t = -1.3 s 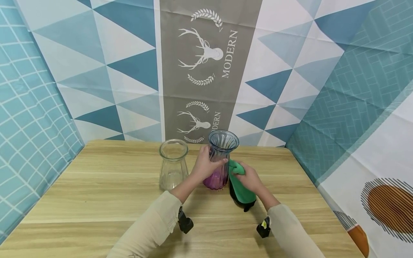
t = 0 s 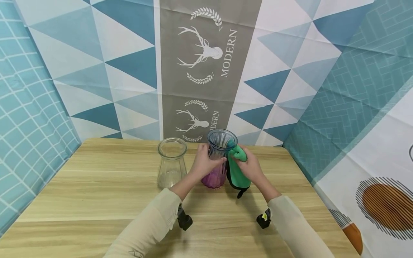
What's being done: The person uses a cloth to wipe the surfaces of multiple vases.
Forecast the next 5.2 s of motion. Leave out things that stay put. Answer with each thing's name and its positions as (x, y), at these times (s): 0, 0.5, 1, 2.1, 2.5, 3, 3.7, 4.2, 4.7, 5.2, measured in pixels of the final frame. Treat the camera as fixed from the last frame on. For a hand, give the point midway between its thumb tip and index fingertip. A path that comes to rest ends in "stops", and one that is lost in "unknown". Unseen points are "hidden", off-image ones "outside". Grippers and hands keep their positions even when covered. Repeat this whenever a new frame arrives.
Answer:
green cloth with black edging: (238, 171) (239, 173) (238, 175) (240, 183) (241, 186) (241, 187) (240, 178) (240, 172) stops
right hand: (231, 150) (230, 152) (229, 154) (227, 163) (226, 166) (227, 167) (230, 158) (231, 152) (232, 149) (230, 155)

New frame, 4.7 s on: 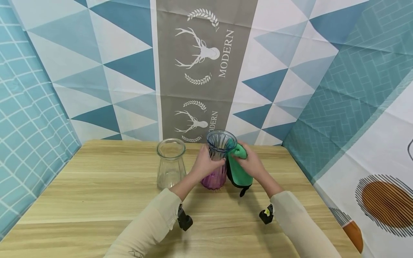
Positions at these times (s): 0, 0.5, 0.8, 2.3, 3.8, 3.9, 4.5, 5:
green cloth with black edging: (239, 169) (239, 172) (239, 176) (241, 187) (240, 167) (240, 167) (240, 167) (239, 170)
right hand: (230, 149) (228, 155) (227, 158) (225, 169) (232, 147) (232, 146) (230, 146) (227, 152)

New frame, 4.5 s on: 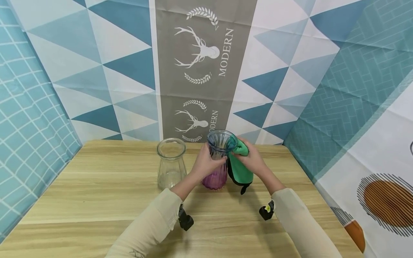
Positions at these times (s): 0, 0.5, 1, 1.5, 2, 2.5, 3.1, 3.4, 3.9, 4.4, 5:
green cloth with black edging: (240, 167) (239, 169) (239, 178) (240, 184) (242, 185) (241, 172) (242, 166) (241, 169) (241, 173) (244, 162) (244, 170)
right hand: (231, 145) (228, 152) (228, 159) (226, 166) (227, 167) (230, 154) (231, 146) (227, 154) (230, 160) (239, 159) (239, 172)

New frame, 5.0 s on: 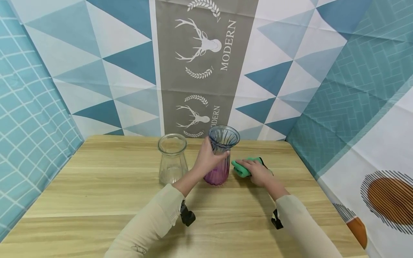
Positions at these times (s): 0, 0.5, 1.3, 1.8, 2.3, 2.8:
left hand: (218, 143) (218, 143) (208, 159) (199, 168) (183, 176) (153, 170)
right hand: (241, 169) (236, 175) (230, 174) (233, 166) (236, 160) (239, 149)

